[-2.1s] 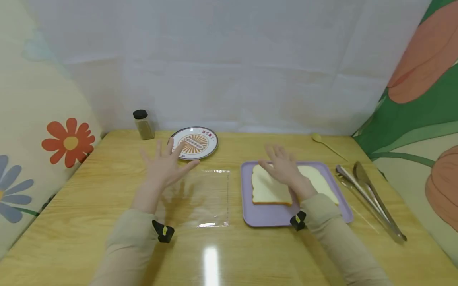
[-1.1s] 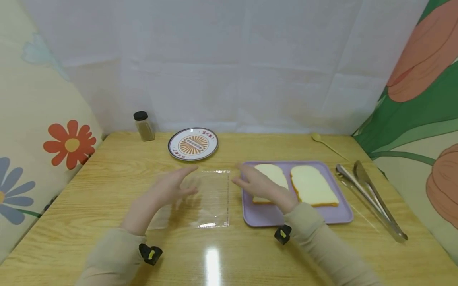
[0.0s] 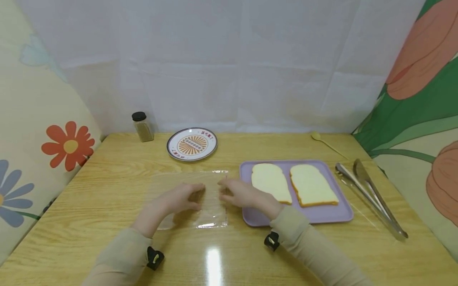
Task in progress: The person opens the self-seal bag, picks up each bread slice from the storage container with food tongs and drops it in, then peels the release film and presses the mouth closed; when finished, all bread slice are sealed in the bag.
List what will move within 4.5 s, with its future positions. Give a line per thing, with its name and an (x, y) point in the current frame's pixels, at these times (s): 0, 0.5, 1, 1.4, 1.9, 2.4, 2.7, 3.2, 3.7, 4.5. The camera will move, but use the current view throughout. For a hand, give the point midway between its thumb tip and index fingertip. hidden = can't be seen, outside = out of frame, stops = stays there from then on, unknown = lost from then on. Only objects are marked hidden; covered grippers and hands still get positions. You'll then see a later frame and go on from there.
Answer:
right hand: (204, 189) (204, 198) (208, 199) (213, 201) stops

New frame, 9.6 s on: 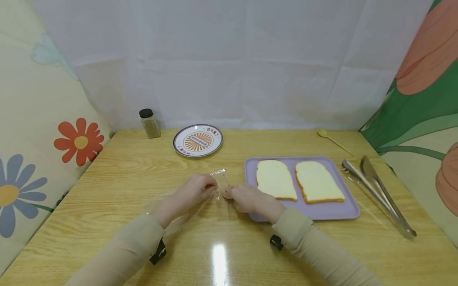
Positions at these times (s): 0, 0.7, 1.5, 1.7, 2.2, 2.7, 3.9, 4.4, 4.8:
clear self-seal plastic bag: (188, 204) (189, 205) (189, 205) (189, 203) (187, 200) (187, 197) (191, 194) (194, 197) (196, 194)
left hand: (202, 189) (202, 193) (204, 189) (202, 189) (204, 187) (202, 179) (202, 179) (201, 180) (197, 179)
right hand: (217, 198) (216, 197) (217, 199) (215, 198) (216, 199) (215, 199) (202, 190) (194, 191) (197, 193)

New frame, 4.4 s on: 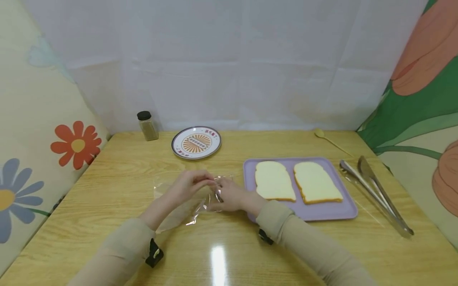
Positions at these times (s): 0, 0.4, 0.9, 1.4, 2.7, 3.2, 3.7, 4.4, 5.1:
left hand: (200, 182) (196, 181) (188, 195) (183, 193) (182, 185) (175, 187) (174, 183) (175, 181) (193, 180)

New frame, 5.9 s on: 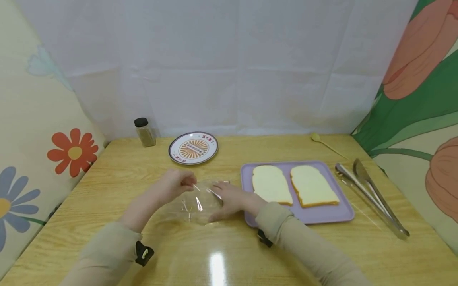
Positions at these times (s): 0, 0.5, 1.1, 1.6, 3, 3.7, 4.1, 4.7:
metal food tongs: (373, 197) (373, 197) (373, 197) (373, 197) (372, 193) (372, 234) (370, 241) (364, 243)
right hand: (196, 200) (196, 200) (197, 199) (240, 189) (350, 196) (350, 235) (353, 245) (342, 243)

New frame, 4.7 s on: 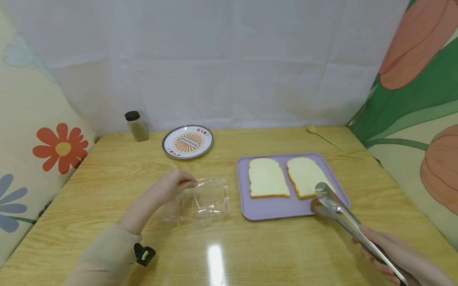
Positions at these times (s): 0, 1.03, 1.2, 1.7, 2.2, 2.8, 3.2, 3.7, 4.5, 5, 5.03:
metal food tongs: (361, 234) (338, 217) (336, 214) (329, 200) (331, 201) (324, 199) (296, 203) (283, 206) (266, 207) (257, 204) (256, 205)
white bread slice: (308, 177) (309, 171) (309, 171) (309, 170) (309, 170) (291, 170) (258, 184) (243, 191) (226, 202) (217, 200) (216, 200)
right hand: (338, 234) (318, 218) (317, 216) (311, 203) (313, 201) (312, 206) (285, 209) (272, 211) (257, 209) (248, 207) (248, 207)

